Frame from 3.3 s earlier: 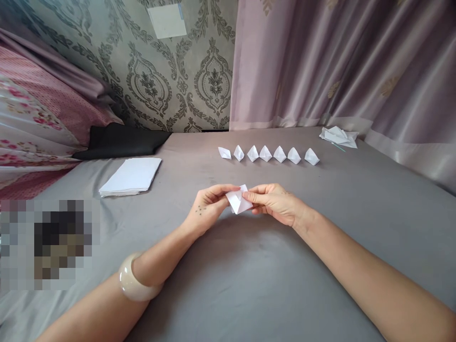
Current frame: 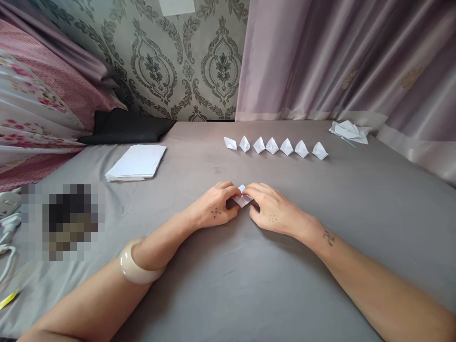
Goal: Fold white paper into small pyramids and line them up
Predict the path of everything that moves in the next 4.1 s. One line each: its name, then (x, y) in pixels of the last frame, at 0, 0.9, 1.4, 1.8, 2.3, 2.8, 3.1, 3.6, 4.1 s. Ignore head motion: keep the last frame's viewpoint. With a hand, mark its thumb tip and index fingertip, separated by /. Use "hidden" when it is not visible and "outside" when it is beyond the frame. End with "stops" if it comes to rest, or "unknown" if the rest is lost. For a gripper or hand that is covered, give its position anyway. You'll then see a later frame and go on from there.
left hand: (237, 206)/(244, 201) (236, 192)/(234, 197) (234, 189)/(231, 196) (234, 190)/(229, 197) (233, 190)/(229, 196) (234, 194)/(239, 202) (230, 196)/(239, 200) (220, 194)/(230, 200) (236, 197)/(232, 195)
right hand: (256, 206)/(243, 202) (253, 193)/(251, 202) (252, 192)/(255, 202) (251, 192)/(257, 203) (251, 192)/(258, 200) (258, 190)/(260, 191) (249, 192)/(239, 194) (249, 199)/(241, 205) (244, 193)/(236, 189)

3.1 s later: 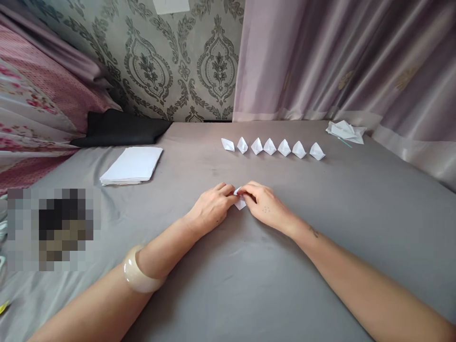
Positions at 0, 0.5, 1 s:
left hand: (228, 199)/(237, 202) (218, 197)/(228, 202) (234, 199)/(230, 197)
right hand: (247, 195)/(237, 196) (247, 201)/(239, 207) (242, 195)/(234, 191)

